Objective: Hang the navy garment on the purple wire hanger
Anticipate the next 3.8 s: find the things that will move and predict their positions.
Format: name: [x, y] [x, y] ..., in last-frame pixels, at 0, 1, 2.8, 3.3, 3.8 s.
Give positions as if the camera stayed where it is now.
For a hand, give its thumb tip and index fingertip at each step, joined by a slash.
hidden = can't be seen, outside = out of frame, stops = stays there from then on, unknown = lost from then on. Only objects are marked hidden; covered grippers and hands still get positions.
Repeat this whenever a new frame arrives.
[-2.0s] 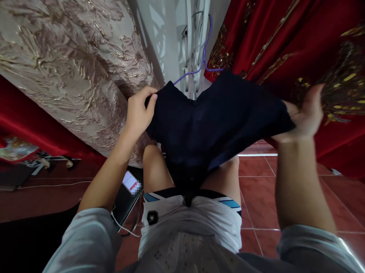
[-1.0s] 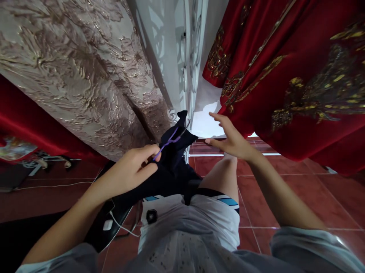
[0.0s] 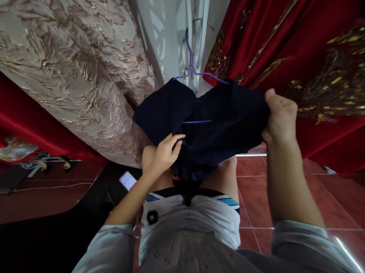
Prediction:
navy garment: [197, 133] [197, 131] [209, 125] [184, 162] [190, 147]
left hand: [181, 143]/[185, 136] [192, 152]/[191, 155] [158, 139]/[158, 139] [177, 147]/[180, 147] unknown
right hand: [264, 93]/[264, 104] [194, 145]/[193, 152] [200, 147]/[195, 153] [182, 158]/[182, 148] [191, 122]/[184, 118]

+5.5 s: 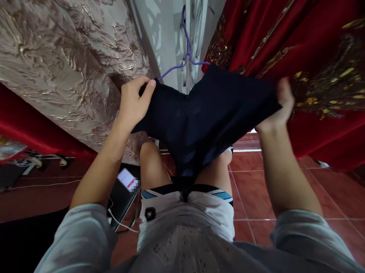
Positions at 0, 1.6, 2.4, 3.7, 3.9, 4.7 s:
navy garment: [200, 121] [191, 125] [194, 119] [200, 116] [201, 132] [188, 143]
purple wire hanger: [189, 61] [205, 57] [202, 62] stops
left hand: [157, 86]/[150, 90] [161, 131]/[157, 125] [190, 157]/[189, 153] unknown

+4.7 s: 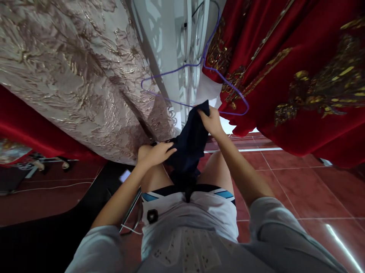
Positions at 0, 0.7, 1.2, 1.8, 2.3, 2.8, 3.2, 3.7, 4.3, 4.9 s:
navy garment: [189, 144] [205, 132] [223, 125] [219, 120] [181, 151] [168, 147] [188, 112] [200, 125] [196, 121] [195, 121]
purple wire hanger: [202, 64] [213, 61] [212, 58] [212, 58] [165, 106] [175, 61] [181, 32] [191, 64] [188, 64] [188, 64]
left hand: [176, 149]/[171, 153] [171, 93]/[179, 84] [178, 88]/[176, 83] [162, 91]/[164, 84] [170, 110]/[181, 110] unknown
right hand: [200, 108]/[199, 110] [248, 113]/[259, 89] unknown

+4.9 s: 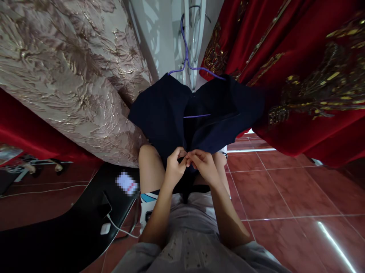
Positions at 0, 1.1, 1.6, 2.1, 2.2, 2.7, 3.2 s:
navy garment: [194, 121] [190, 115] [205, 122] [212, 125] [200, 136] [181, 161] [188, 143]
left hand: [188, 156]/[185, 157] [143, 91]/[141, 96] unknown
right hand: [188, 153]/[188, 160] [184, 127]/[186, 135] [203, 140]/[201, 146] [211, 143]/[208, 151] [205, 145]/[203, 153] [181, 144]/[180, 146] [198, 110]/[204, 118]

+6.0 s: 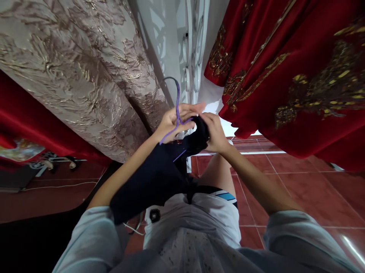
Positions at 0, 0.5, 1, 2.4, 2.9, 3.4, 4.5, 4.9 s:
navy garment: [163, 171] [187, 117] [196, 124] [191, 121] [200, 125] [206, 119] [192, 142] [187, 137]
purple wire hanger: [179, 123] [213, 47] [206, 69] [206, 69] [206, 69] [206, 69] [206, 69] [209, 67]
left hand: [194, 120]/[192, 117] [161, 125]/[162, 120] [167, 142]/[161, 136] [192, 149]/[193, 147] [201, 104]/[197, 104] [155, 125]/[159, 126] [158, 136]/[156, 141] [162, 102]/[168, 95]
right hand: [193, 143]/[197, 112] [226, 107]/[248, 59] [214, 121]/[224, 112] [202, 99]/[198, 114] [207, 96]/[203, 111] [196, 140]/[195, 148] [216, 120]/[220, 119] [210, 125]/[211, 123]

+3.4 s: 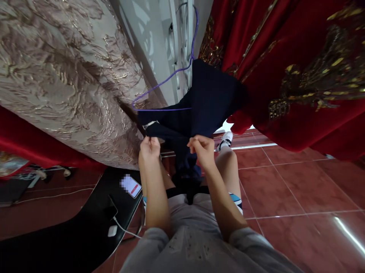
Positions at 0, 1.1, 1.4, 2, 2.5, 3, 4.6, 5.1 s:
navy garment: [200, 118] [187, 143] [180, 139] [209, 125] [201, 124] [180, 177] [192, 122] [190, 122]
purple wire hanger: [191, 64] [191, 64] [196, 63] [192, 63] [189, 63] [164, 128] [176, 66] [176, 66]
left hand: [147, 128]/[151, 128] [151, 138]/[150, 144] [151, 103]/[156, 95] [161, 88]/[163, 82] [148, 96]/[147, 85] [170, 131]/[178, 129] [176, 139]/[174, 147] [178, 152]/[173, 159]
right hand: [191, 141]/[189, 149] [209, 118]/[214, 117] [203, 124]/[204, 123] unknown

